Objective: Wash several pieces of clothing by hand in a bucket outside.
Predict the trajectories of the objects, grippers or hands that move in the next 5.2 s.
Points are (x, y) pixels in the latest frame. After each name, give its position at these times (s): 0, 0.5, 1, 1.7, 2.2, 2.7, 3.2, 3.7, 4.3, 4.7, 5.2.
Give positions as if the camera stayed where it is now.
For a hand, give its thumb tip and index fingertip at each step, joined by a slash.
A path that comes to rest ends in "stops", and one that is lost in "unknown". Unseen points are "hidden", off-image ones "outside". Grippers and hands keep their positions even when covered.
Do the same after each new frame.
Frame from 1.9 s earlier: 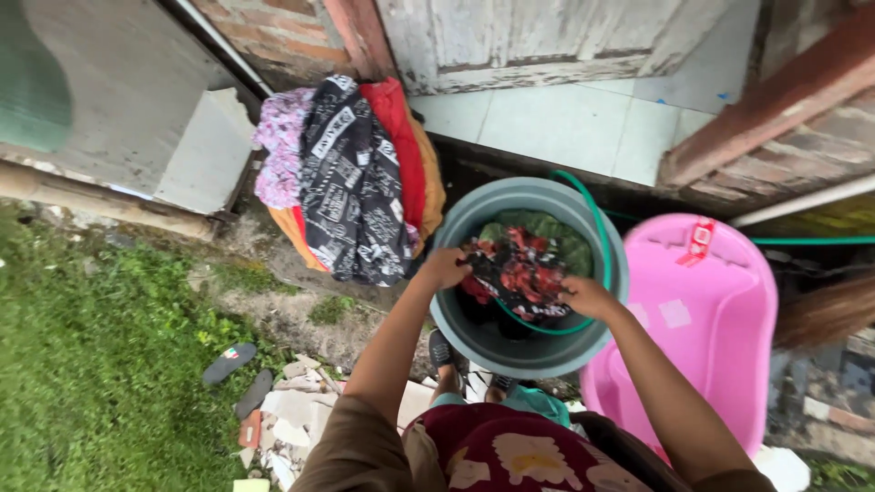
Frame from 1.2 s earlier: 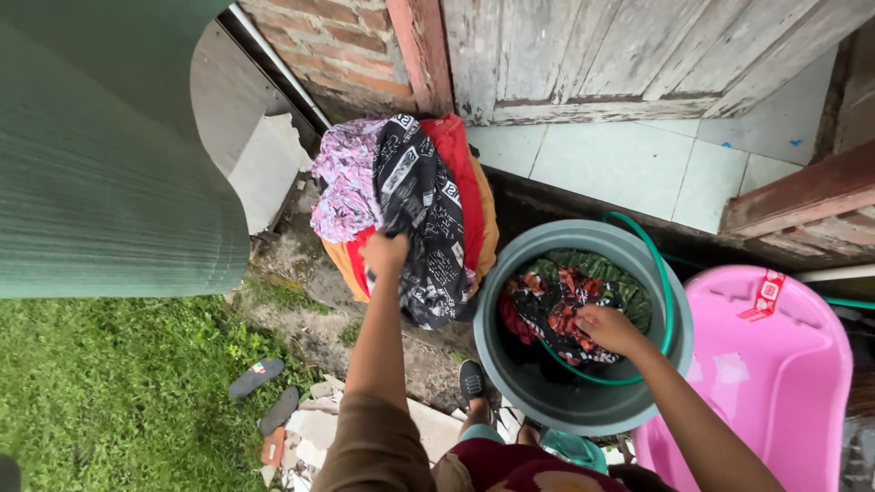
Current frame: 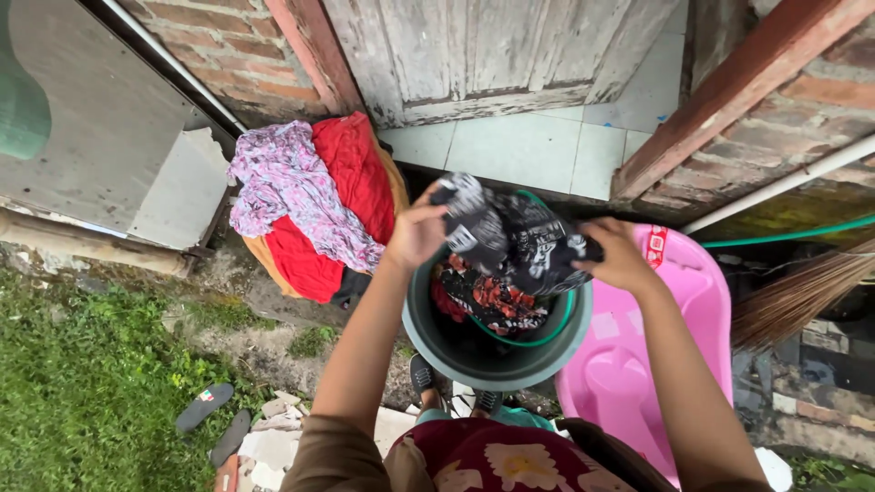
black garment with white lettering: (517, 239) (502, 273) (493, 253) (501, 242) (492, 219) (508, 292) (488, 284) (495, 292) stops
lilac floral garment: (294, 191) (294, 191) (294, 191) (294, 191) (294, 191) (294, 191) (294, 191) (294, 191) (310, 200) (381, 183) (467, 235)
left hand: (443, 208)/(453, 183) (501, 239)/(478, 211) (431, 223)/(438, 213) (452, 197)/(448, 189) (409, 179)/(402, 158) (457, 295)/(453, 289) (490, 313)/(489, 289) (358, 228)/(313, 212) (370, 231)/(363, 230) (498, 307)/(505, 290) (452, 243)/(473, 251)
right hand: (579, 261)/(585, 232) (520, 238)/(528, 229) (572, 238)/(586, 215) (555, 207)/(541, 193) (602, 184)/(602, 154) (560, 315)/(552, 308) (551, 301)/(554, 278) (511, 300)/(514, 288) (476, 295)/(476, 287) (474, 275)/(471, 266) (564, 306)/(542, 283)

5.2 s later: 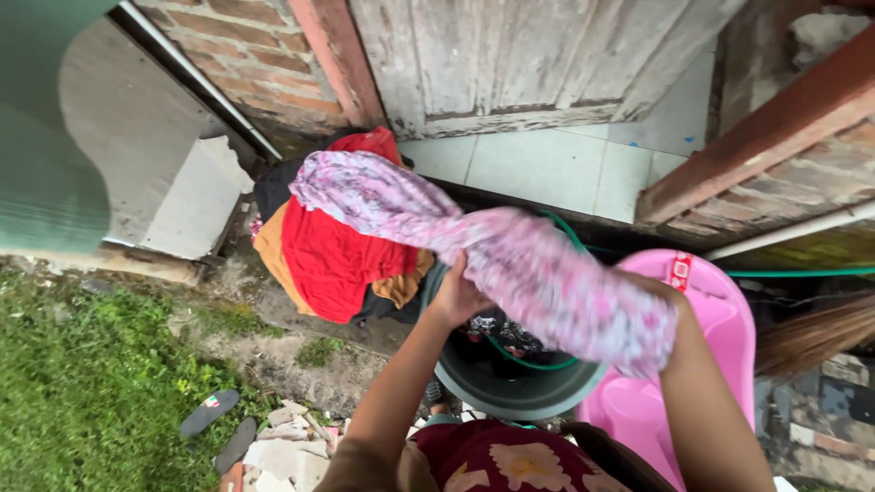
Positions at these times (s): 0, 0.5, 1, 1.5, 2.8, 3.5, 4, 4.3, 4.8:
lilac floral garment: (499, 257) (598, 213) (584, 186) (511, 202) (537, 261) (521, 321) stops
red T-shirt: (342, 250) (342, 250) (342, 250) (342, 250) (342, 250) (342, 250) (374, 180) (369, 189) (460, 261)
left hand: (474, 258)/(495, 266) (510, 206)/(536, 209) (443, 100)/(468, 93) (419, 172)/(441, 166) (492, 222)/(480, 212) (383, 228)/(348, 206) (369, 217)/(349, 211) (359, 225)/(350, 222) (459, 315)/(459, 311)
right hand: (588, 326)/(565, 301) (606, 271)/(606, 248) (706, 171)/(737, 137) (626, 189)/(627, 197) (622, 230)/(622, 229) (548, 305)/(548, 302) (547, 304)/(545, 302) (549, 308)/(548, 304) (539, 237)/(509, 242)

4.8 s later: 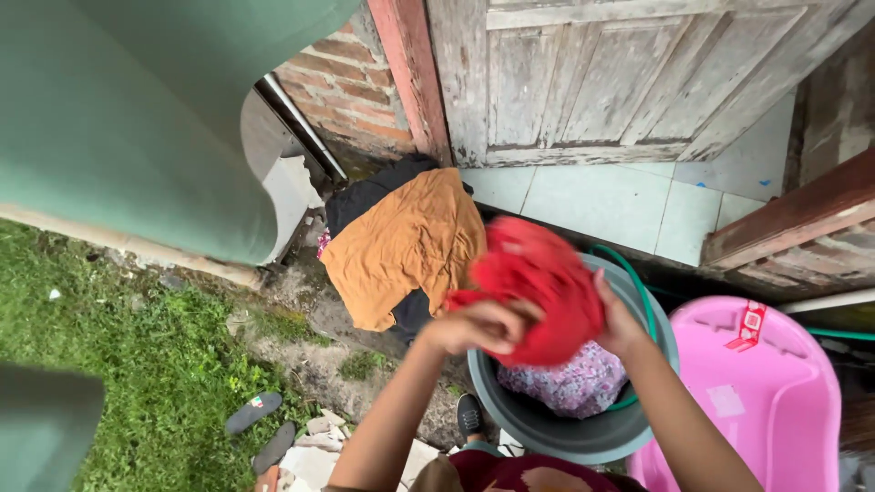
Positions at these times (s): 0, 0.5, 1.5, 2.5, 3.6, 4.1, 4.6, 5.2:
red T-shirt: (536, 291) (608, 354) (653, 369) outside (624, 346) (634, 379) (641, 321) (696, 296)
left hand: (508, 342)/(508, 338) (562, 297)/(566, 279) (478, 238)/(477, 219) (595, 313)/(607, 294) (474, 256)/(466, 250) (453, 283)/(438, 264) (413, 218)/(420, 215) (433, 198)/(438, 185)
right hand: (594, 274)/(561, 275) (617, 292)/(611, 262) (685, 273)/(705, 276) (770, 307)/(718, 288) (723, 298)/(732, 280) (676, 339)/(678, 332) (775, 290)/(771, 276) outside

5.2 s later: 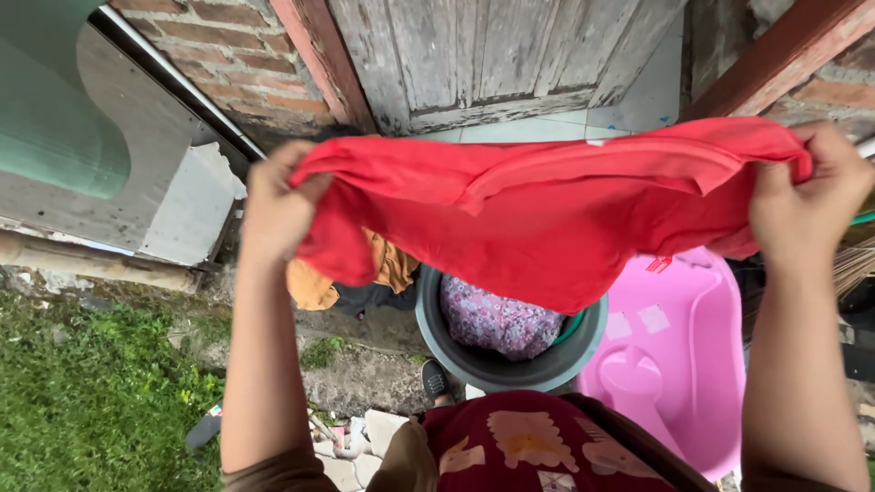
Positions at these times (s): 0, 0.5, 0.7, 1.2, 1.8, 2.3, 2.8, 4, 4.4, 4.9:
red T-shirt: (533, 205) (511, 297) (514, 323) stops
mustard orange garment: (335, 277) (335, 277) (335, 277) (343, 208) (487, 267) (535, 220) (499, 280) (549, 241) (542, 264) (543, 229)
left hand: (330, 178)/(332, 163) (445, 280)/(435, 263) (404, 263)/(387, 242) (418, 254)/(414, 255) (451, 316)/(459, 291) (529, 263)/(537, 229) (535, 231)/(537, 218) (422, 187)/(435, 173) (439, 233)/(450, 240) (404, 193)/(390, 160)
right hand: (777, 149)/(775, 158) (581, 307)/(589, 310) (566, 320)/(569, 317) (551, 329)/(555, 328) (533, 242)/(546, 223) (585, 272)/(585, 237) (561, 281)/(551, 264) (724, 195)/(719, 207) (716, 206)/(715, 199) (782, 203)/(774, 186)

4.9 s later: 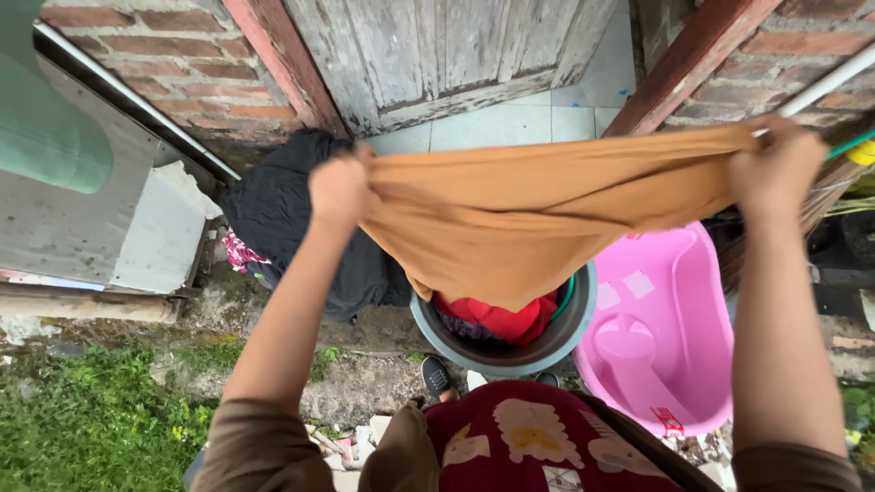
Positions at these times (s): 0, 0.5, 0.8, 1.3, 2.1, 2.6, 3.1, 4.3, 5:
mustard orange garment: (526, 212) (533, 277) (512, 295) (509, 226) (493, 289) (488, 281) (487, 265) stops
green garden hose: (569, 290) (569, 290) (569, 290) (569, 290) (569, 290) (555, 235) (555, 228) (517, 335) (511, 299)
left hand: (380, 194)/(360, 163) (369, 328)/(390, 321) (450, 335)/(456, 330) (469, 273)/(473, 267) (464, 366)/(460, 353) (485, 336)/(489, 307) (505, 300)/(508, 292) (483, 303)/(484, 301) (502, 308)/(492, 281)
right hand: (759, 151)/(749, 135) (772, 321)/(736, 284) (609, 306)/(602, 307) (583, 273)/(583, 264) (566, 338)/(561, 328) (563, 343)/(562, 336) (610, 255)/(613, 247) (513, 340)/(512, 339) (527, 326)/(528, 317)

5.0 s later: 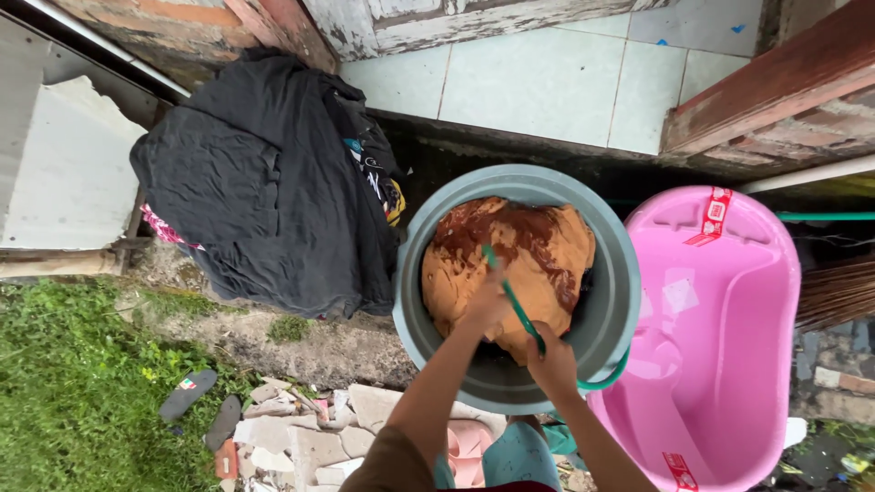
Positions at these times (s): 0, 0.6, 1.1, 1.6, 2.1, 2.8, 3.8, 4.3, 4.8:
green garden hose: (526, 323) (553, 316) (557, 306) (516, 313) (509, 330) outside stops
plain black garment: (267, 184) (267, 184) (267, 184) (267, 184) (267, 184) (267, 178) (587, 384) (717, 294) (863, 319)
left hand: (507, 301)/(500, 264) (461, 301)/(457, 289) (491, 289)/(489, 272) (466, 293)/(461, 271) (369, 232)/(339, 214) (355, 270)/(356, 260) (521, 260)/(541, 245) (461, 189)/(446, 148) (564, 109)/(565, 10)
right hand: (534, 335)/(537, 323) (559, 341)/(562, 333) (554, 339)/(560, 334) (531, 338)/(540, 326) (472, 297)/(476, 271) (413, 270)/(414, 260) (653, 326)/(633, 279) unknown

